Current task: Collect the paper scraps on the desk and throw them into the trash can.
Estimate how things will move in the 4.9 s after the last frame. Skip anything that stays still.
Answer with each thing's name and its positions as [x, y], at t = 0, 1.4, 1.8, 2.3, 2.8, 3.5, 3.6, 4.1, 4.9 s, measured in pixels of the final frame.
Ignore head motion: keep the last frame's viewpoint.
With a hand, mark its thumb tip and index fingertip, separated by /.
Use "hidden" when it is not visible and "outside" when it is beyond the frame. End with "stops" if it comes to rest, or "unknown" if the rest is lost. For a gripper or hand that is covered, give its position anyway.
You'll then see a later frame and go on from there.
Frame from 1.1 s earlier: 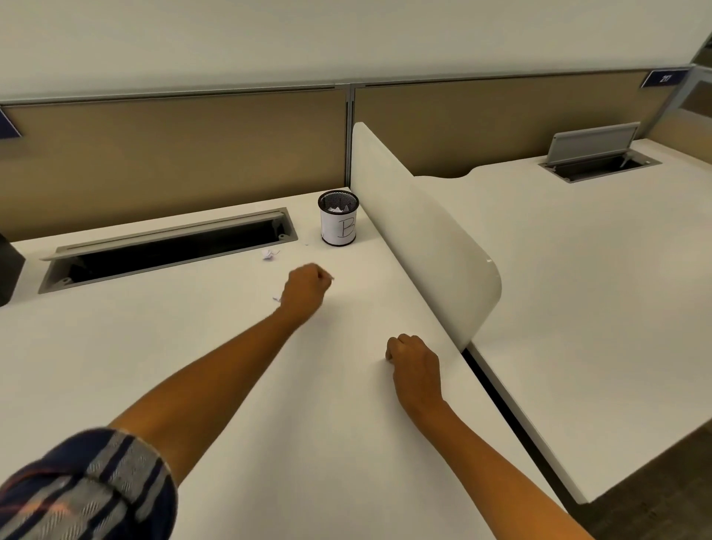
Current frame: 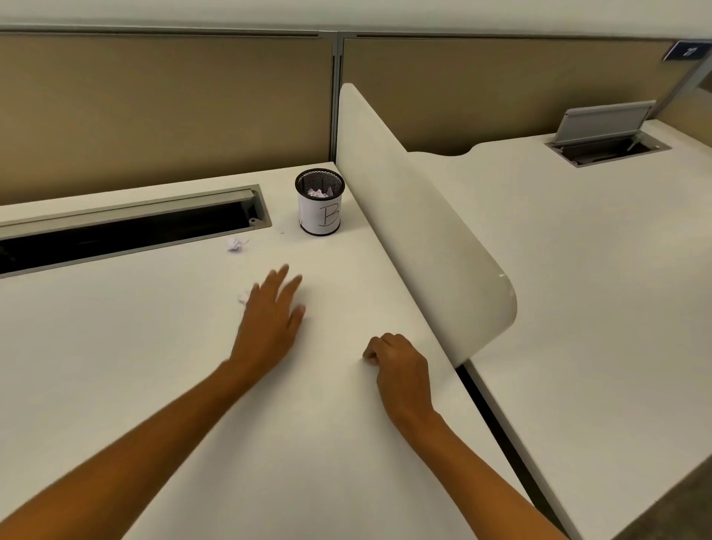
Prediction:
small crumpled paper scrap: [243, 298] [243, 298] [253, 274] [264, 246] [277, 215] hidden hidden hidden hidden
left hand: [301, 308]/[297, 281] [259, 363]/[251, 332] [172, 360]/[155, 327] stops
right hand: [390, 365]/[370, 359] [329, 213]/[308, 208] [246, 304]/[226, 286] [268, 294]/[256, 294] [282, 209]/[273, 207] [258, 190]/[245, 177] [239, 222]/[219, 196] [238, 253]/[240, 255] [320, 176]/[311, 169]

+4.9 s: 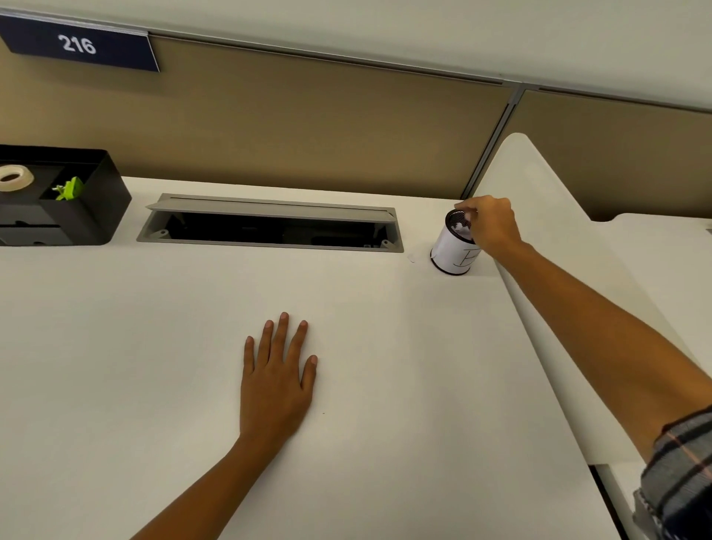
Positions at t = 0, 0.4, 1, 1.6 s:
right hand: [475, 219]/[465, 209] [412, 257]/[394, 241] [416, 279]/[405, 276] [478, 217]/[462, 212]

